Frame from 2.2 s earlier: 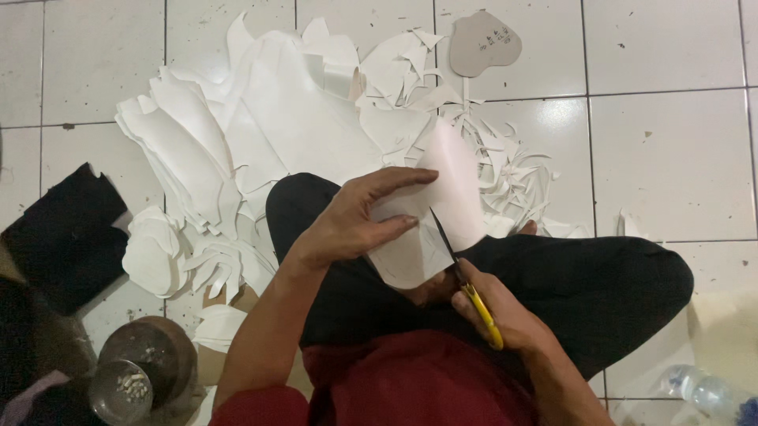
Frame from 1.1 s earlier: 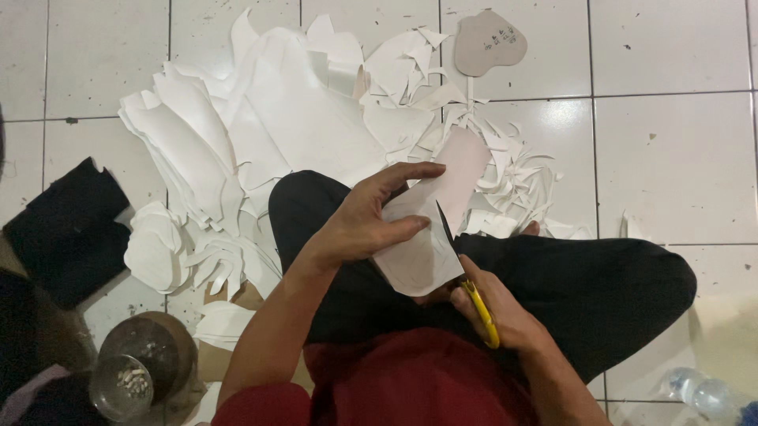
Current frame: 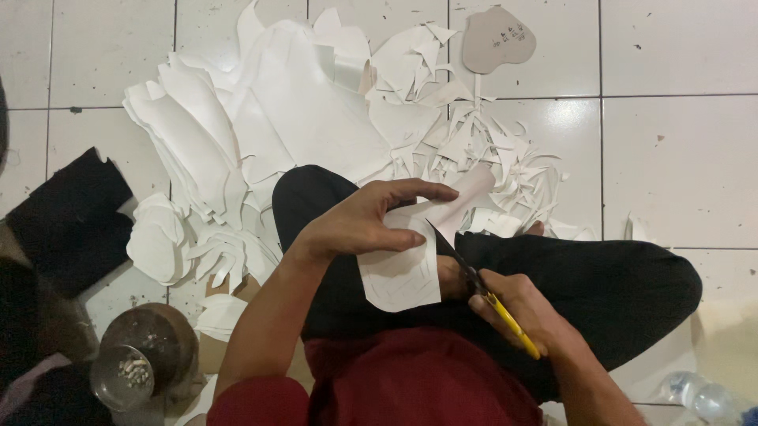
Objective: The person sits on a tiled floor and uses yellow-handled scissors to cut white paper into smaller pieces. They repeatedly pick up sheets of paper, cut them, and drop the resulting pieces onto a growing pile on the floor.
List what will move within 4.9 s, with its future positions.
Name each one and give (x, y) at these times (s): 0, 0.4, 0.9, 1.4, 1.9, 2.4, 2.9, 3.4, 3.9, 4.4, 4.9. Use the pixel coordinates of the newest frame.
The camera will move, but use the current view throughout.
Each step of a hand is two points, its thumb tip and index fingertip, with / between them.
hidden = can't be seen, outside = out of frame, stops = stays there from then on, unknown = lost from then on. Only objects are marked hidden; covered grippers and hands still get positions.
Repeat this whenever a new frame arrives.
yellow-handled scissors: (480, 285) (481, 291) (481, 262) (502, 230) (481, 260) (478, 262) (479, 264) (530, 233) (483, 262) stops
rounded white paper piece: (400, 260) (396, 270) (410, 255) (448, 235) (419, 226) (410, 230) (403, 234) (461, 217) (418, 208) (427, 212) (430, 206)
left hand: (419, 239)/(454, 197) (426, 255)/(464, 208) (435, 247)/(440, 206) (452, 222)/(449, 208) (423, 210)/(423, 188) (421, 215)/(423, 192) (416, 224)/(422, 204) (442, 245)/(457, 210) (426, 215)/(420, 198) (431, 218)/(427, 202) (441, 215)/(433, 196)
right hand: (469, 299)/(481, 308) (469, 308)/(484, 314) (467, 276)/(468, 288) (474, 235)/(472, 252) (467, 274)/(461, 261) (470, 273)/(465, 280) (470, 273)/(467, 284) (498, 227)/(491, 238) (476, 277)/(464, 273) (473, 272)/(462, 278) (468, 269)/(463, 281)

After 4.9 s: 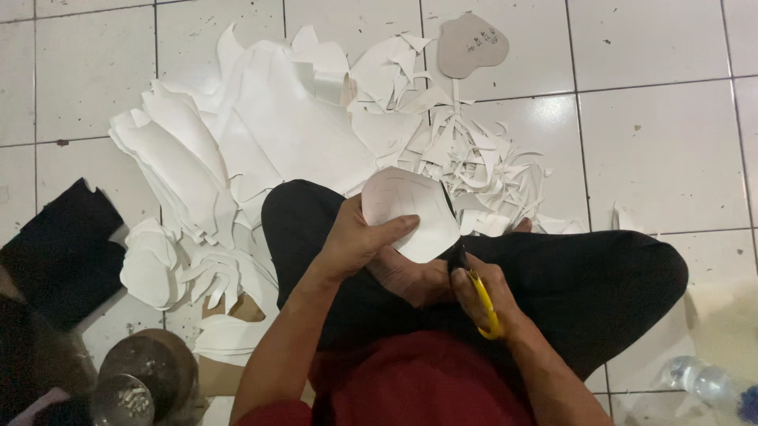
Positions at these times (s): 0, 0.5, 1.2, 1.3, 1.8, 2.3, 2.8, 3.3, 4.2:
yellow-handled scissors: (467, 265) (465, 267) (456, 276) (456, 276) (454, 280) (460, 283) (482, 247) (461, 258) (466, 258)
rounded white paper piece: (410, 214) (401, 236) (396, 267) (397, 267) (397, 269) (392, 269) (430, 229) (405, 194) (410, 196)
left hand: (420, 223)/(413, 204) (404, 221)/(407, 219) (404, 249)/(408, 245) (404, 248)/(410, 245) (408, 252)/(415, 243) (398, 246)/(405, 243) (444, 262)/(433, 227) (434, 219)/(401, 188) (432, 228)/(409, 206)
right hand: (455, 273)/(452, 285) (453, 277)/(447, 285) (450, 290)/(449, 288) (450, 289)/(447, 290) (446, 296)/(448, 289) (452, 289)/(459, 300) (460, 254)/(459, 267) (454, 268)/(437, 270) (458, 267)/(450, 277)

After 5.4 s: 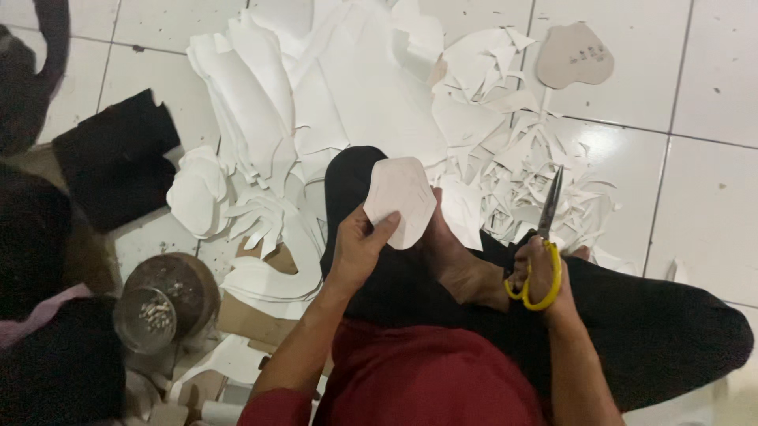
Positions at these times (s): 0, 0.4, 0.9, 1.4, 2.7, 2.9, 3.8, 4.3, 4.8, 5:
yellow-handled scissors: (541, 243) (566, 223) (587, 223) (623, 207) (621, 203) (619, 205) (623, 204) (624, 205) (615, 208) (580, 237)
rounded white paper piece: (400, 201) (297, 212) (187, 202) (211, 199) stops
white paper sheet with traced outline: (462, 211) (462, 211) (462, 211) (462, 211) (462, 211) (462, 211) (462, 211) (466, 214) (530, 146) (534, 151)
left hand: (398, 214)/(394, 203) (286, 221)/(293, 213) (171, 219)/(153, 224) (477, 251)/(479, 236) (532, 311)/(540, 272) (516, 306)/(542, 272) (505, 239)/(500, 224) (447, 212)/(444, 200) (501, 156)/(503, 130) (508, 172)/(509, 129)
right hand: (542, 237)/(521, 256) (552, 220)/(549, 239) (569, 221)/(567, 238) (595, 205)/(598, 223) (592, 206)/(591, 225) (594, 205)/(594, 227) (598, 204)/(598, 223) (597, 205)/(597, 224) (585, 210)/(591, 230) (567, 237)/(552, 250)

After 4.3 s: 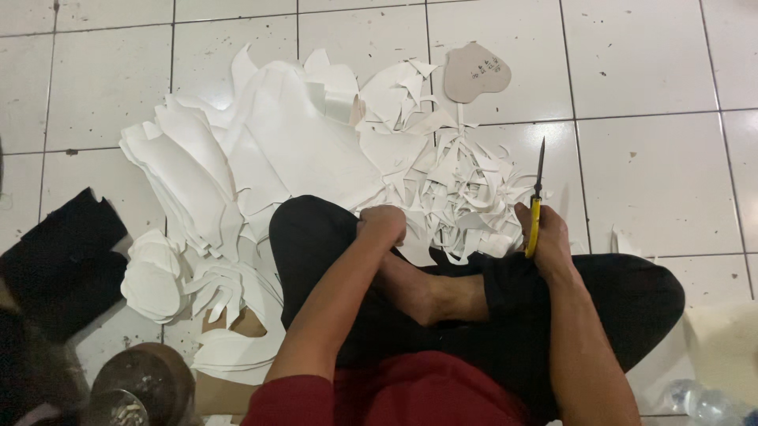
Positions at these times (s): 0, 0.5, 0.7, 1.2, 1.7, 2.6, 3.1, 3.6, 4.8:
yellow-handled scissors: (535, 199) (529, 204) (504, 237) (478, 282) (515, 259) (469, 289) (466, 291) (461, 292) (467, 290)
white paper sheet with traced outline: (413, 237) (431, 169) (426, 176) (415, 177) (460, 242) (414, 161) (448, 181) (458, 201) (456, 231)
left hand: (396, 239)/(392, 228) (411, 183)/(408, 159) (413, 198)/(404, 161) (400, 199)/(395, 163) (431, 252)/(442, 224) (410, 206)/(393, 168) (434, 226)/(420, 185) (431, 237)/(427, 183) (437, 243)/(446, 199)
right hand: (512, 205)/(520, 221) (504, 212)/(516, 228) (492, 241)/(485, 255) (473, 296)/(455, 295) (478, 267)/(477, 252) (461, 305)/(440, 285) (453, 297)/(453, 305) (448, 307)/(441, 301) (445, 298)/(448, 303)

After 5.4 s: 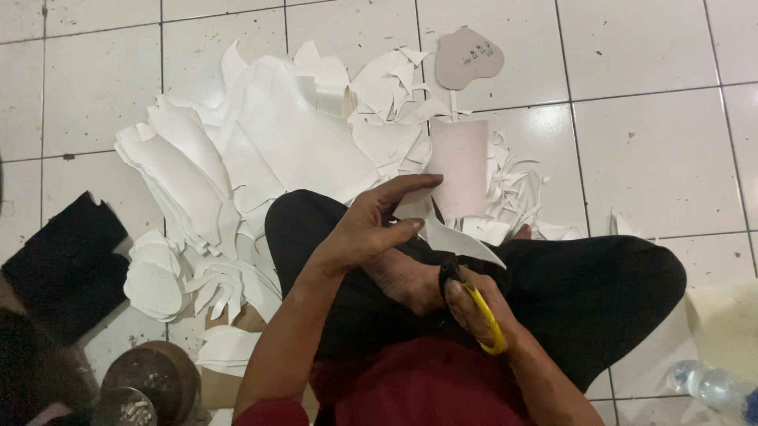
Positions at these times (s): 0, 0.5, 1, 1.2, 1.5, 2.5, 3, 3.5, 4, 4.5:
yellow-handled scissors: (462, 282) (463, 281) (470, 272) (473, 267) (476, 264) (470, 263) (473, 271) (474, 288) (465, 290) (484, 268)
white paper sheet with traced outline: (450, 183) (444, 162) (462, 176) (477, 192) (479, 198) (429, 219) (414, 226) (393, 241) (393, 260) (393, 242)
left hand: (417, 224)/(437, 182) (424, 206)/(428, 166) (443, 216)/(438, 177) (445, 223)/(439, 188) (451, 230)/(446, 195) (417, 227)/(431, 180) (407, 230)/(429, 188) (389, 239)/(428, 207) (411, 254)/(448, 226) (401, 225)/(409, 185)
right hand: (447, 284)/(443, 290) (451, 286)/(448, 294) (450, 274)/(443, 292) (454, 268)/(447, 286) (453, 273)/(449, 257) (459, 273)/(457, 296) (465, 281)/(461, 288) (461, 299)/(465, 309) (455, 306)/(453, 302) (471, 281)/(471, 292)

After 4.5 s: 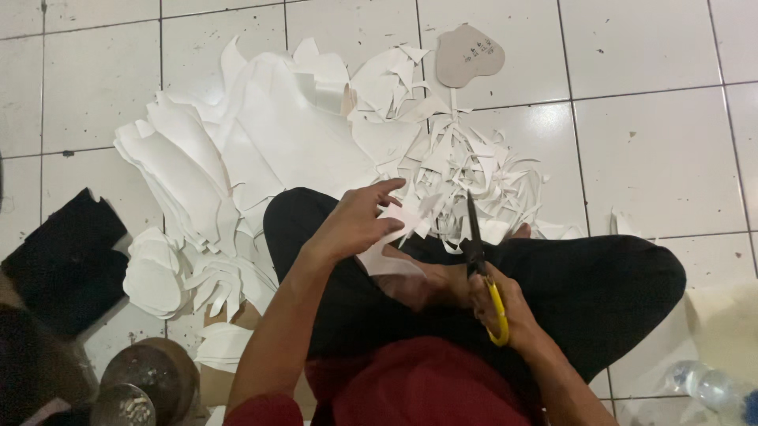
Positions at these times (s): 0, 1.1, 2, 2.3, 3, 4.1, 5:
yellow-handled scissors: (482, 267) (475, 261) (466, 270) (466, 271) (465, 267) (471, 257) (485, 261)
white paper sheet with traced outline: (391, 240) (409, 179) (421, 179) (421, 180) (419, 179) (428, 187) (426, 190)
left hand: (399, 224)/(407, 183) (431, 213)/(427, 186) (442, 208)/(433, 181) (440, 208)/(433, 182) (445, 203)/(432, 179) (456, 216)/(446, 190) (444, 227)/(449, 196)
right hand: (470, 280)/(470, 291) (465, 274)/(448, 277) (457, 275)/(445, 288) (456, 275)/(446, 288) (453, 277)/(444, 288) (458, 265)/(448, 276) (473, 266)/(467, 271)

